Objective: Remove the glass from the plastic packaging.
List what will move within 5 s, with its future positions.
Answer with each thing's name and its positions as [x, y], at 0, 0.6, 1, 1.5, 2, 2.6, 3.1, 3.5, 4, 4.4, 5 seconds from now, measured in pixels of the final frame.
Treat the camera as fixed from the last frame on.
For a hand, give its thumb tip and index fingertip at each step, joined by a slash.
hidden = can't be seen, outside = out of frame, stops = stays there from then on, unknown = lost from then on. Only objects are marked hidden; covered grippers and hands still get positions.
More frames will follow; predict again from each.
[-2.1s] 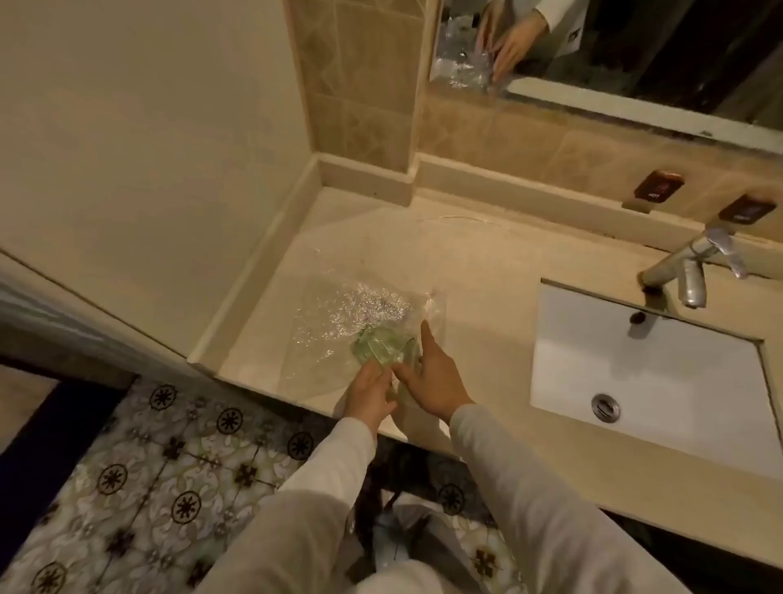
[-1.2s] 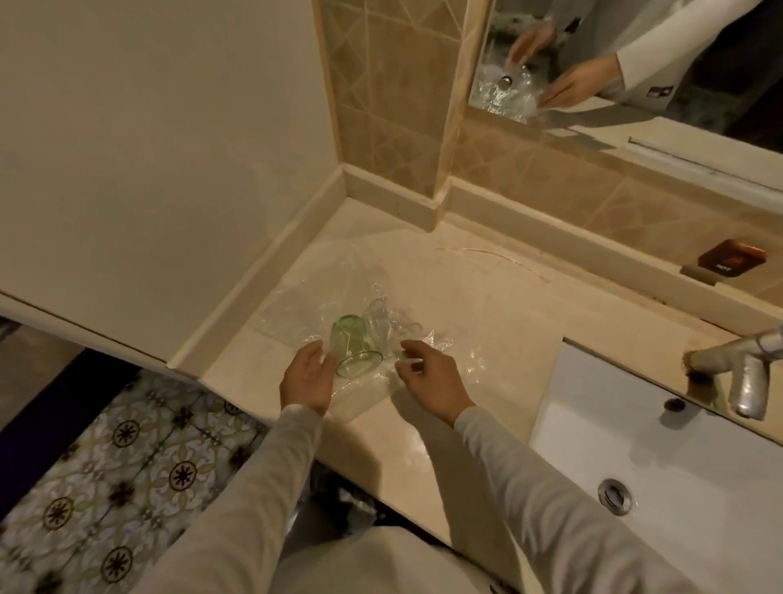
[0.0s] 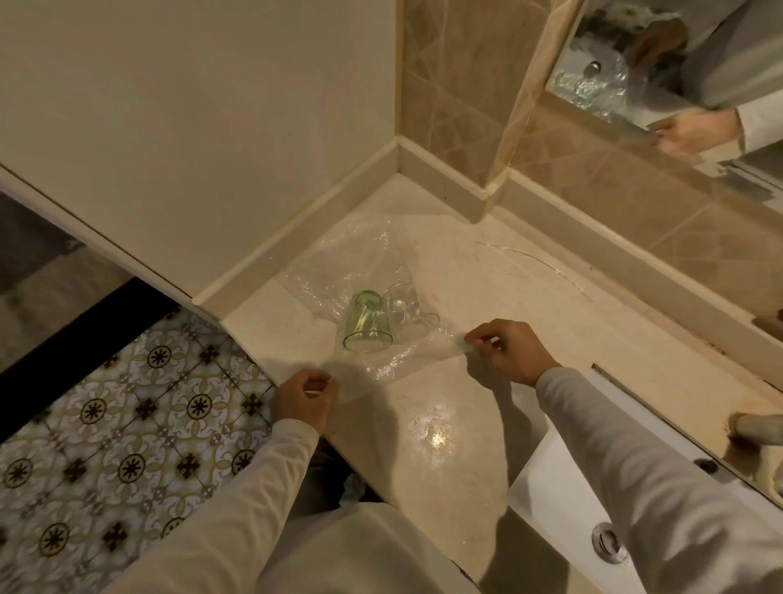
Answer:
clear plastic bag: [367, 309] [368, 307] [366, 304] [365, 301] [369, 309] [382, 327] [383, 329] [386, 330] [388, 330] [384, 334] [377, 321]
left hand: [340, 382]/[332, 382] [372, 379]/[370, 365] [375, 387]/[372, 373] [382, 373]/[376, 366] [364, 411]/[366, 397] [411, 397]/[417, 384] [351, 310]/[314, 333] [330, 351]/[323, 345] [404, 416]/[334, 363] [354, 403]/[347, 393] [373, 331]/[367, 344]
right hand: [487, 344]/[470, 343] [492, 353]/[471, 354] [459, 360]/[453, 347] [455, 368]/[438, 366] [473, 367]/[461, 363] [487, 357]/[478, 347] [447, 329]/[450, 314] [472, 355]/[467, 334] [473, 330]/[470, 340] [463, 341]/[465, 339] [478, 347]/[471, 353]

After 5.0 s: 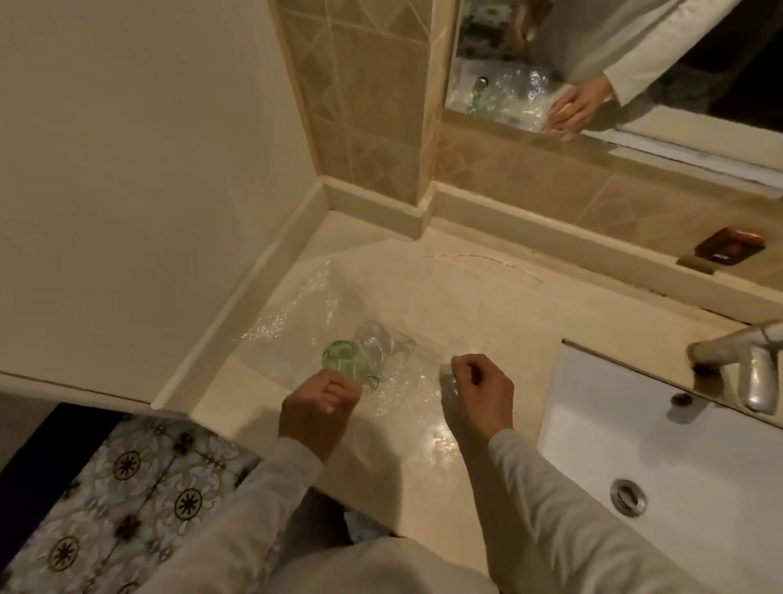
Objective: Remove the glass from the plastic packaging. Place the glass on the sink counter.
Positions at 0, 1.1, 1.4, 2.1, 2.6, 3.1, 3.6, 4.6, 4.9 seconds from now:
green drinking glass: [349, 364] [348, 378] [348, 384] [352, 384] [335, 358] [343, 372] stops
clear drinking glass: [383, 347] [375, 352] [382, 358] [396, 375] [414, 385] [429, 400] [438, 414] [560, 333] [568, 312]
clear plastic bag: [355, 367] [347, 362] [349, 366] [349, 364] [346, 360] [349, 356] [346, 353] [335, 346] [335, 346]
left hand: [354, 381]/[352, 395] [353, 332]/[359, 328] [362, 327]/[352, 355] [390, 337]/[381, 354] [395, 357]/[401, 358] [405, 382]/[411, 366] [432, 378]/[423, 369] [542, 296]/[556, 311] [546, 283]/[558, 302]
right hand: [457, 361]/[453, 369] [445, 376]/[430, 383] [458, 382]/[442, 393] [478, 392]/[464, 396] [473, 393]/[459, 396] [462, 398]/[449, 401] [449, 424]/[451, 427] [536, 342]/[580, 317] [540, 328]/[588, 299]

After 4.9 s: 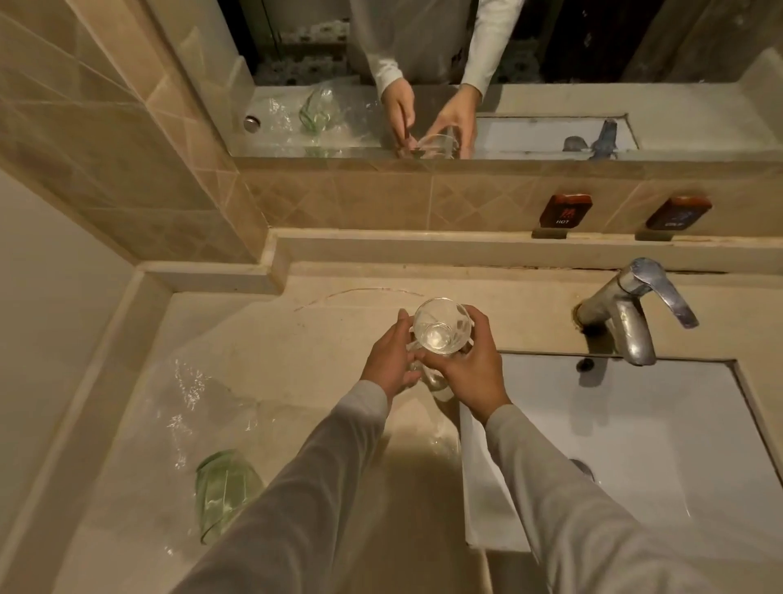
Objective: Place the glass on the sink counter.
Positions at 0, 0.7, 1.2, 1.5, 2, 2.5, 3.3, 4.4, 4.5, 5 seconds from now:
green drinking glass: [226, 494] [226, 494] [226, 494] [226, 494] [225, 495] [224, 496] [258, 489] [295, 474] [298, 470] [331, 474]
clear drinking glass: [442, 328] [449, 306] stops
clear plastic bag: [232, 459] [232, 459] [232, 459] [232, 459] [232, 459] [227, 473] [218, 485] [211, 481] [213, 479] [210, 472]
left hand: [405, 311]/[427, 323] [419, 283]/[436, 297] [422, 288]/[434, 302] [417, 289]/[433, 302] [306, 357]/[326, 374] [207, 508]/[209, 480] [210, 506]/[208, 486] [294, 509]/[280, 473] [296, 505]/[282, 473] [299, 523]/[297, 476]
right hand: [416, 359]/[454, 310] [425, 323]/[462, 283] [426, 315]/[474, 280] [423, 324]/[479, 288] [395, 377]/[444, 333] [322, 501]/[356, 461] [305, 498]/[303, 483] [305, 488]/[307, 467] [312, 477]/[307, 482] [335, 473]/[339, 478]

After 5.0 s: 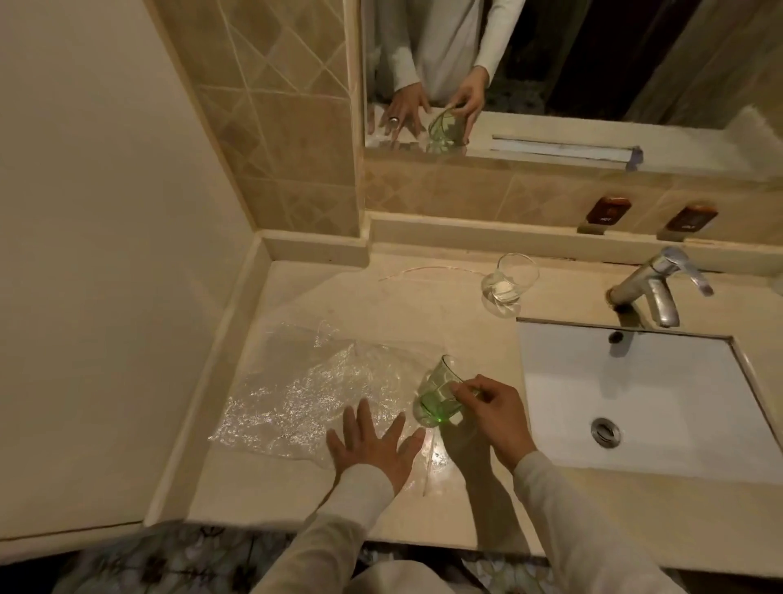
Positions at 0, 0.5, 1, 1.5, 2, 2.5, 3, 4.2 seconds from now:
green drinking glass: [442, 393] [454, 330] [459, 279] [469, 266] [466, 267] stops
clear plastic bag: [321, 402] [307, 394] [307, 394] [307, 394] [307, 394] [307, 394] [307, 394] [348, 373]
left hand: [419, 428]/[399, 405] [414, 317]/[428, 310] [436, 260]/[442, 261] [456, 245]/[454, 248] [451, 248]/[457, 253] [450, 250]/[450, 254] [426, 311]/[410, 299] [275, 297]/[286, 320]
right hand: [450, 388]/[452, 393] [436, 349]/[444, 345] [440, 296]/[449, 295] [455, 274]/[462, 275] [454, 275]/[463, 273] [452, 275]/[460, 274] [450, 303]/[475, 293] [421, 346]/[417, 346]

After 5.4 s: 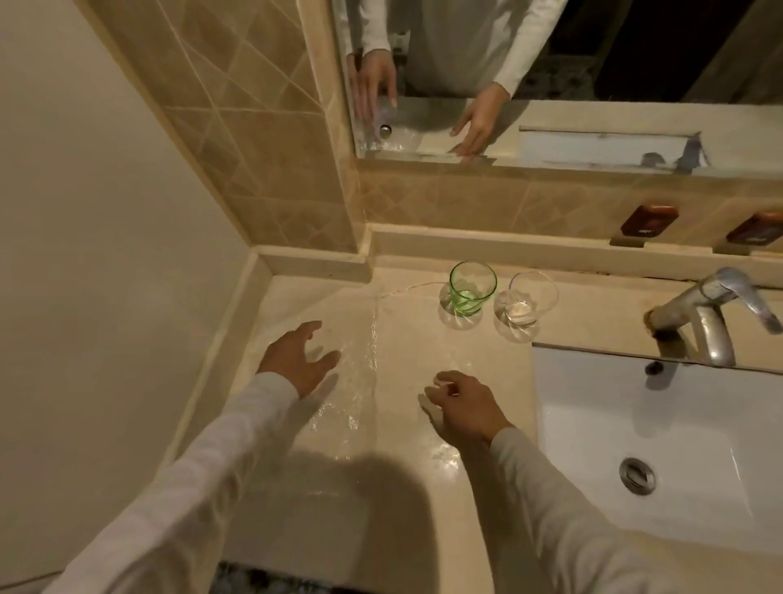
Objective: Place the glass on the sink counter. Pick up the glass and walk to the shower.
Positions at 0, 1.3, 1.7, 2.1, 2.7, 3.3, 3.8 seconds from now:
green drinking glass: [470, 289] [462, 279] [449, 239] [424, 227] [521, 298] outside hidden
clear drinking glass: [529, 299] [533, 287] [533, 251] [518, 247] [636, 368] hidden hidden
clear plastic bag: [316, 392] [298, 381] [298, 381] [298, 381] [298, 381] hidden hidden
left hand: [337, 355]/[320, 325] [492, 294]/[466, 266] [477, 236]/[452, 217] [419, 200]/[427, 204] [519, 299]/[525, 275] unknown
right hand: [427, 391]/[434, 381] [510, 299]/[543, 279] [510, 256]/[539, 241] [488, 246]/[540, 226] [611, 381]/[669, 345] unknown

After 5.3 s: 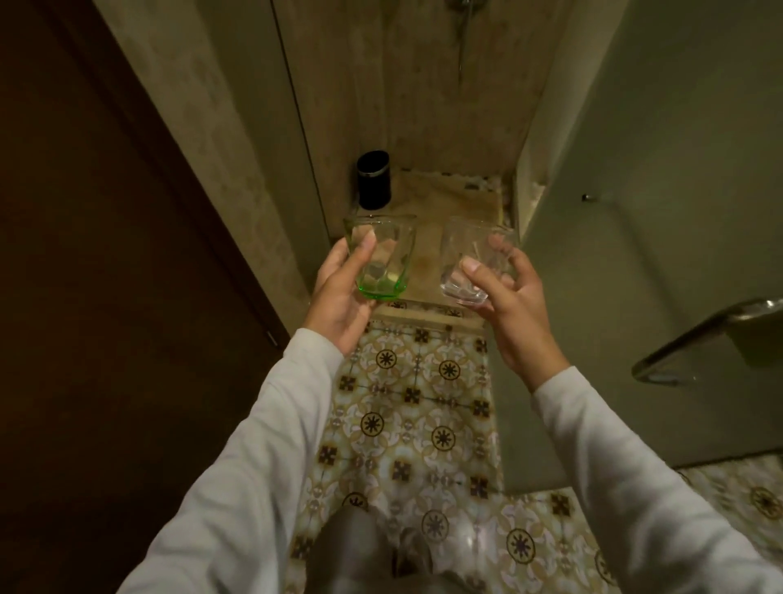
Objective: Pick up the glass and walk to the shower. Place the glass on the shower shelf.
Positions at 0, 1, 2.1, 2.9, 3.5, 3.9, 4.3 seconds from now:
green drinking glass: [382, 257] [393, 87] [414, 15] outside outside outside outside
clear drinking glass: [473, 262] [453, 90] [451, 9] outside outside outside outside
left hand: [376, 242]/[376, 236] [390, 66]/[396, 81] outside/[412, 12] outside outside outside outside
right hand: [463, 265]/[485, 239] [445, 88]/[459, 86] [447, 3]/[454, 7] outside outside outside outside

